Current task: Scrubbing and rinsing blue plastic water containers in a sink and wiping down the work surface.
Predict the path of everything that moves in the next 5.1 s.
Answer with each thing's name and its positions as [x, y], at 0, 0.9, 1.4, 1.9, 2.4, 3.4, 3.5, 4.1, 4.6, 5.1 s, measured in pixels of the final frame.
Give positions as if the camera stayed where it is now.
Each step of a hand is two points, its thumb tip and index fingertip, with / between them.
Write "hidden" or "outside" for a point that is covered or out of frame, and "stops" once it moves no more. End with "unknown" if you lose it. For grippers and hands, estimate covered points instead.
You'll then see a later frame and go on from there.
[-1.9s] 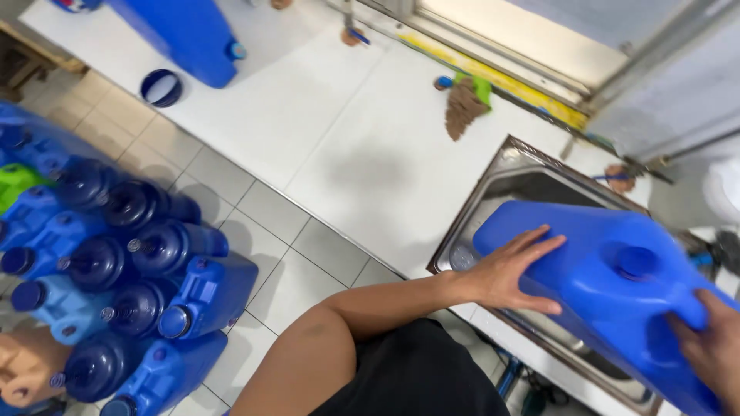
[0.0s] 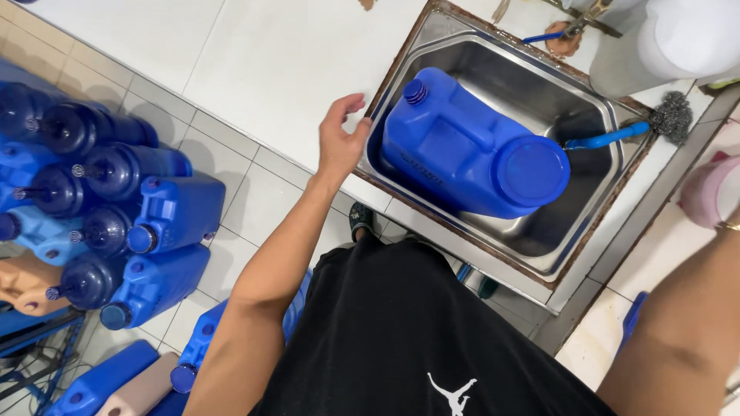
blue plastic water jug with red spigot: [468, 150] [458, 155] [463, 166] [459, 170] [462, 172] [426, 162] [424, 155] [397, 186] [412, 188] [402, 130]
yellow sponge: hidden [518, 132] [418, 114] [455, 81] [518, 128] [515, 187] [492, 183] [409, 123] [451, 116] [455, 113]
left hand: [370, 120]/[363, 96] [438, 134]/[428, 81] [432, 133]/[392, 73] [432, 142]/[394, 82] [442, 138]/[429, 86] [389, 147]/[371, 160] [359, 133]/[346, 153] [339, 192]/[318, 195] [321, 159]/[305, 181] [305, 130]/[318, 157]
right hand: [708, 166]/[729, 159] [518, 113]/[538, 137] [421, 137]/[413, 124] [457, 97]/[458, 98] [524, 123]/[517, 126] [506, 188]/[521, 176] [455, 210]/[495, 183] [399, 143]/[390, 128] [446, 117]/[440, 117] [434, 124]/[472, 98]

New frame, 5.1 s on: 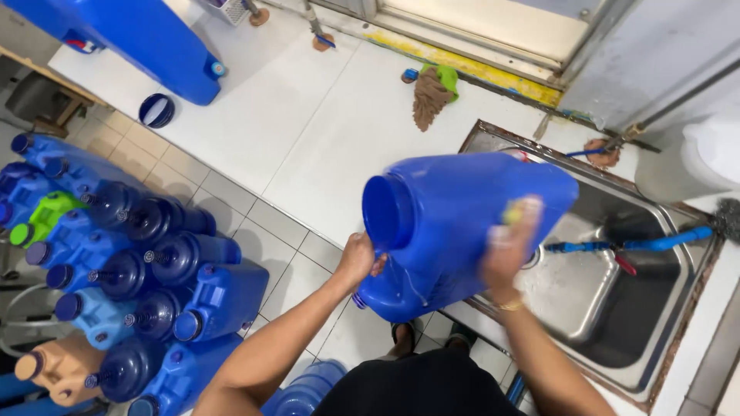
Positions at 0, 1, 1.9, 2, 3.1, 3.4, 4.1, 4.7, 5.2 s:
blue plastic water jug with red spigot: [462, 229] [437, 189] [469, 237] [464, 247] [462, 283] [463, 282] [450, 286] [448, 288] [460, 288]
yellow sponge: [515, 215] [491, 259] [574, 241] [543, 253] [567, 271] [599, 285] [577, 286] [563, 285] [576, 283]
left hand: [371, 228]/[382, 252] [360, 233]/[374, 250] [380, 257]/[368, 278] [381, 258]/[368, 278] [412, 297]/[383, 303] [411, 284]/[378, 294] [387, 296]/[360, 304] [387, 300]/[359, 308] [398, 288]/[372, 297]
right hand: [495, 224]/[530, 202] [480, 276]/[486, 251] [560, 282]/[551, 222] [512, 294]/[515, 234] [549, 281]/[551, 278] [574, 278]/[586, 284] [561, 296]/[555, 288] [542, 292]/[556, 277] [569, 281]/[567, 277]

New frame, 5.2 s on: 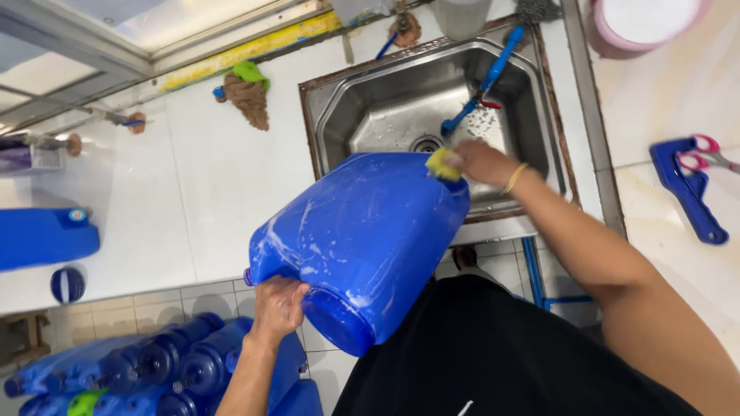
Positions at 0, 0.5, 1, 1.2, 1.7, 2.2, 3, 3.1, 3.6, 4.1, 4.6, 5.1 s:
blue plastic water jug with red spigot: [358, 243] [367, 242] [404, 183] [403, 162] [407, 156] [399, 163] [406, 162] [403, 162] [393, 155] [375, 156] [350, 160] [346, 140]
yellow sponge: [443, 164] [467, 135] [572, 65] [642, 18] stops
left hand: [304, 287]/[297, 306] [335, 273]/[321, 295] [416, 168]/[404, 184] [414, 161]/[397, 140] [367, 181]/[313, 159] [366, 176]/[315, 161] [411, 109]/[367, 83] [412, 112]/[370, 88] [372, 106]/[325, 97] [330, 128]/[278, 120] [278, 156]/[249, 154] [272, 163]/[264, 174]
right hand: [446, 163]/[449, 158] [469, 134]/[489, 139] [588, 13]/outside [442, 65]/[431, 51] [406, 85]/[394, 71] [380, 120]/[391, 112] [351, 87]/[373, 102] [358, 88]/[369, 98] [381, 74]/[397, 69] [351, 69]/[351, 82] [368, 51]/[370, 54] [309, 74]/[317, 95]

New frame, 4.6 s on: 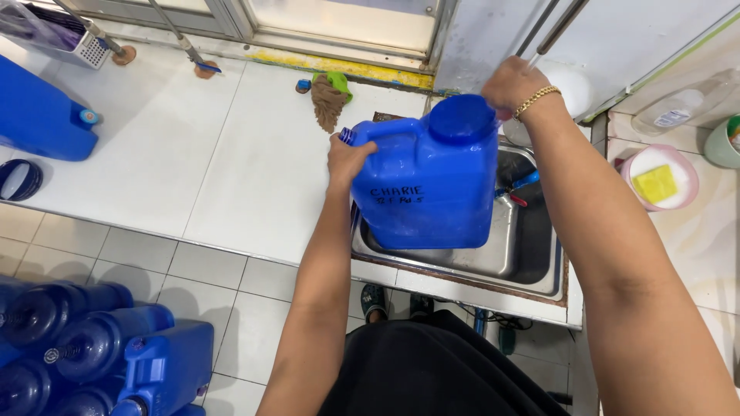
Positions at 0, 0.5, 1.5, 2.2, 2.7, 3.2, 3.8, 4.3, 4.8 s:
blue plastic water jug with red spigot: [425, 179] [432, 161] [360, 157] [392, 176] [430, 180] [464, 203] [474, 218] [472, 220] [488, 219]
left hand: [374, 146]/[336, 135] [364, 149]/[336, 158] [270, 189]/[269, 176] [304, 184]/[297, 167] [386, 168]/[362, 134] [477, 181]/[459, 124] [490, 202]/[473, 148] [444, 213]/[417, 182] [440, 215]/[417, 183]
right hand: [506, 104]/[503, 108] [467, 96]/[458, 114] [487, 124]/[483, 138] [500, 122]/[494, 131] [493, 103]/[480, 125] [478, 101]/[474, 118] [480, 135]/[485, 128] [494, 207]/[515, 183] [560, 212]/[550, 181]

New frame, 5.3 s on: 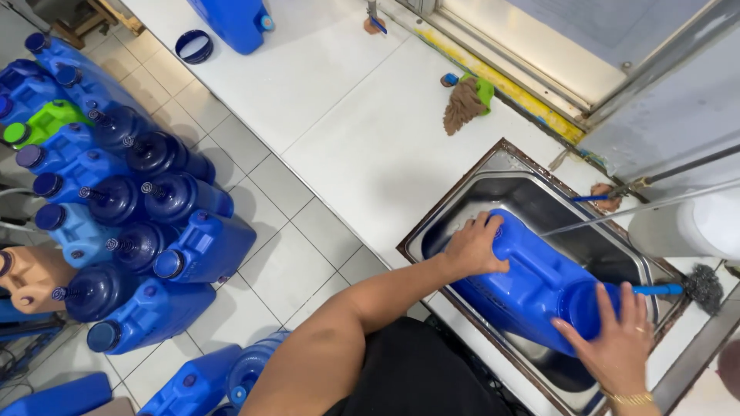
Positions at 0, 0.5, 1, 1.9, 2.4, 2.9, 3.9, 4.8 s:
blue plastic water jug with red spigot: [534, 283] [530, 290] [520, 283] [503, 269] stops
green and brown cleaning cloths: [467, 102] [467, 102] [467, 102] [467, 102] [467, 102] [467, 102] [339, 25] [167, 14]
dark blue round jug cap: [194, 46] [194, 46] [194, 46] [194, 46] [194, 46] [194, 46] [199, 41] outside
left hand: [509, 265]/[501, 220] [397, 174]/[384, 157] [244, 90]/[241, 86] [218, 82]/[217, 78] [280, 90]/[281, 87] [277, 102]/[279, 99] [220, 57]/[199, 44] outside
right hand: [556, 328]/[599, 285] [482, 213]/[498, 193] [290, 30]/[281, 5] [281, 34]/[287, 39] [545, 174]/[560, 174] [610, 182]/[600, 186] [348, 36]/[355, 32] [171, 5]/[180, 15]

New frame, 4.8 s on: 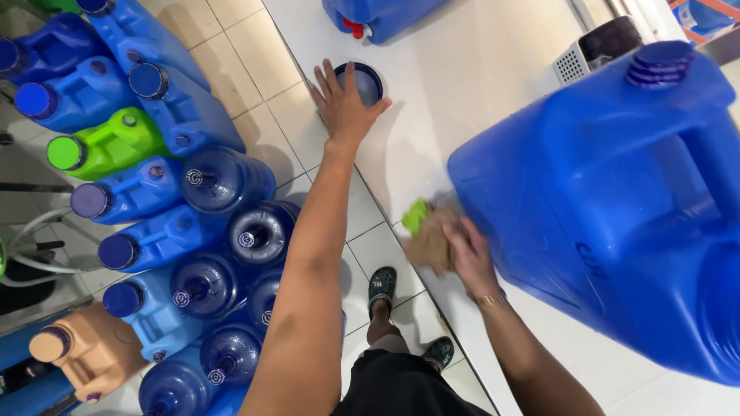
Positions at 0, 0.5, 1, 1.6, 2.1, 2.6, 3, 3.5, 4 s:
green and brown cleaning cloths: [432, 233] [405, 123] [417, 203] outside outside outside outside outside outside
left hand: [387, 99]/[352, 65] [395, 154]/[387, 157] [427, 246]/[415, 221] outside outside outside outside outside outside
right hand: [447, 225]/[442, 221] [399, 145]/[400, 116] [426, 238]/[426, 215] outside outside outside outside outside unknown

